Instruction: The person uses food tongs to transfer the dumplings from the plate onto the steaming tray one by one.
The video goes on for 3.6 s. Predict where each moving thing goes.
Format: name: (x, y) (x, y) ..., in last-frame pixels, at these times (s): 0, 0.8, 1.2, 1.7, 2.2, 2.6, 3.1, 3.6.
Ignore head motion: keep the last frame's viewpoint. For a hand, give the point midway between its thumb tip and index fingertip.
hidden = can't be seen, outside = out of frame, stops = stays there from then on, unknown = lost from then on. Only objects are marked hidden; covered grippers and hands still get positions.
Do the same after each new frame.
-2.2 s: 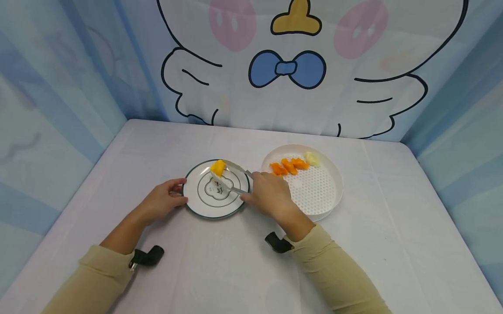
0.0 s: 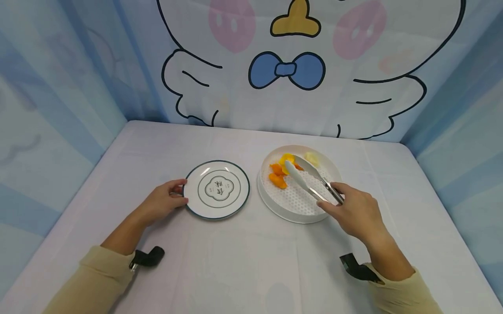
metal food tongs with white tips: (321, 188) (328, 197) (335, 196) (353, 196) (374, 201) (371, 211) (368, 218) (371, 219)
yellow dumpling: (287, 162) (294, 177) stops
right hand: (325, 194) (331, 203) (337, 201) (353, 195) (373, 203) (370, 212) (367, 219) (371, 221)

